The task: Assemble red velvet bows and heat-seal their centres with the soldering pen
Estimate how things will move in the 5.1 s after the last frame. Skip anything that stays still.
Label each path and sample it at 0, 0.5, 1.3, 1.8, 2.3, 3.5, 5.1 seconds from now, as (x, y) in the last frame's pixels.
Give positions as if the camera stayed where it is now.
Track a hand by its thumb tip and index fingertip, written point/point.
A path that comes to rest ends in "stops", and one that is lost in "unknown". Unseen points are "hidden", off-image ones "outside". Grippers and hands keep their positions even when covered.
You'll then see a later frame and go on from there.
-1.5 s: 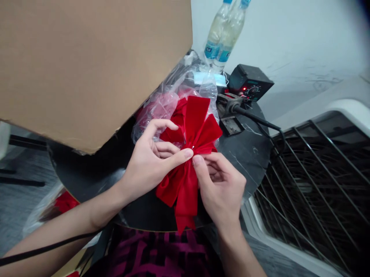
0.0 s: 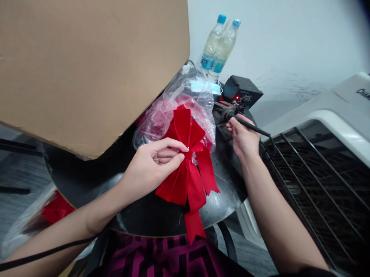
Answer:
red velvet bow: (188, 152) (187, 157) (185, 160) stops
black soldering pen: (240, 122) (276, 146) (236, 184) (234, 183) (233, 184) (230, 188) (242, 120)
left hand: (188, 158)/(188, 153) (186, 159)/(186, 156) (185, 163)/(187, 158) (186, 164)/(188, 159) (185, 164)/(188, 160) (182, 164)/(187, 159) (179, 163)/(185, 158)
right hand: (228, 119)/(236, 115) (272, 143)/(276, 144) (219, 178)/(222, 172) (215, 177)/(219, 172) (216, 176)/(218, 173) (210, 179)/(214, 177) (232, 120)/(237, 117)

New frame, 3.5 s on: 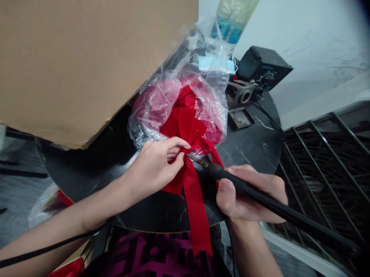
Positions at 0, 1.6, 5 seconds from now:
black soldering pen: (246, 189) (262, 102) (259, 105)
right hand: (219, 175)/(225, 173) (249, 102)/(256, 98) unknown

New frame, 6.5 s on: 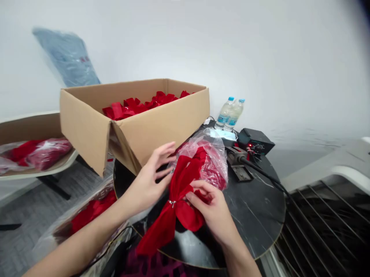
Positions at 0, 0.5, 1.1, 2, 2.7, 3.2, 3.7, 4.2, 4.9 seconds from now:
red velvet bow: (175, 203) (164, 210) (180, 194) (180, 194) (180, 194) (180, 194) (180, 194) (180, 194) (185, 196)
small red velvet strip: hidden hidden (203, 163) (203, 165) (201, 165) (200, 167) (197, 169) (193, 170) (237, 191)
left hand: (178, 172)/(174, 143) (169, 206)/(172, 206) (203, 167)/(197, 153) (194, 166)/(199, 163) (195, 168)/(195, 164) (196, 169)/(196, 162) (196, 173)/(197, 168) (188, 168)/(193, 170) unknown
right hand: (182, 192)/(185, 189) (194, 171)/(199, 171) (210, 162)/(210, 171) (211, 168)/(206, 163) (201, 168)/(199, 161) (197, 172)/(196, 165) (198, 172)/(195, 173) (196, 174)/(193, 175) (237, 200)/(236, 199)

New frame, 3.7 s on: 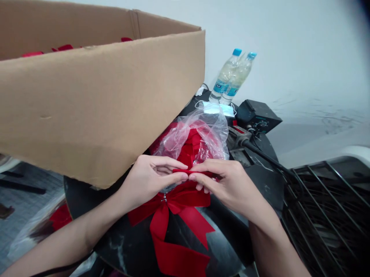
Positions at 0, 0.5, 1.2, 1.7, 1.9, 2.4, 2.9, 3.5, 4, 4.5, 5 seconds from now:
red velvet bow: (166, 200) (166, 200) (172, 217) (181, 242) (181, 232) (194, 201) (197, 187) (196, 187) (193, 184) (195, 185) (195, 189)
small red velvet strip: (190, 172) (184, 175) (251, 206) (209, 259) (200, 244) (227, 213) (211, 201) (197, 189) (193, 184) (194, 186) (196, 188)
left hand: (188, 178)/(189, 169) (175, 174)/(183, 174) unknown
right hand: (191, 176)/(186, 177) (189, 183)/(183, 181) (251, 221)/(249, 217) (208, 275)/(208, 270) (207, 259)/(206, 258) (230, 223)/(233, 228) unknown

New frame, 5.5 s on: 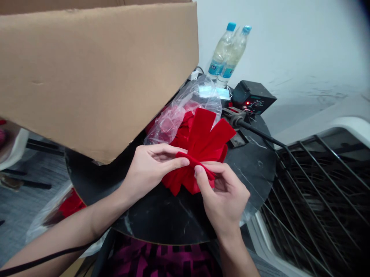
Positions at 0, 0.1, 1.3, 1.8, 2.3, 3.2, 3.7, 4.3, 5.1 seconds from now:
red velvet bow: (192, 162) (192, 162) (189, 160) (189, 160) (189, 160) (190, 161) (190, 172) (191, 168) (191, 185)
small red velvet strip: (193, 162) (193, 162) (189, 160) (190, 160) (190, 159) (191, 160) (193, 175) (192, 169) (195, 175)
left hand: (189, 166)/(188, 152) (188, 166)/(186, 153) (189, 162)/(181, 158) (187, 162)/(183, 155) (186, 161)/(181, 152) (189, 162)/(181, 153) (190, 174)/(180, 167) (189, 181)/(186, 167) (191, 173)/(186, 191)
right hand: (197, 170)/(199, 169) (197, 169)/(199, 169) (194, 166)/(196, 168) (195, 165)/(197, 167) (194, 165)/(197, 168) (197, 164)/(200, 172) (197, 175)/(204, 180) (196, 172)/(200, 176) (210, 205)/(203, 215)

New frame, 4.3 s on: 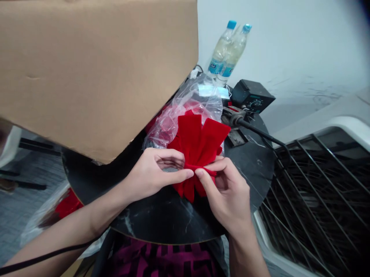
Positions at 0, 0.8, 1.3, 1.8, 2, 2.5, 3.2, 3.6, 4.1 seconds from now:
red velvet bow: (194, 167) (194, 185) (189, 169) (186, 168) (186, 170) (188, 173) (185, 171) (183, 173) (185, 179)
small red velvet strip: (194, 168) (198, 174) (200, 178) (197, 176) (195, 179) (191, 174) (185, 169) (181, 173) (185, 178)
left hand: (192, 180)/(188, 167) (194, 172)/(189, 190) (193, 169)/(188, 166) (189, 165)/(179, 163) (189, 167)/(181, 166) (192, 179)/(185, 171) (188, 175)/(183, 147) (185, 179)/(186, 145) (188, 185)/(188, 152)
right hand: (198, 171)/(203, 175) (214, 205)/(207, 214) (202, 241)/(181, 232) unknown

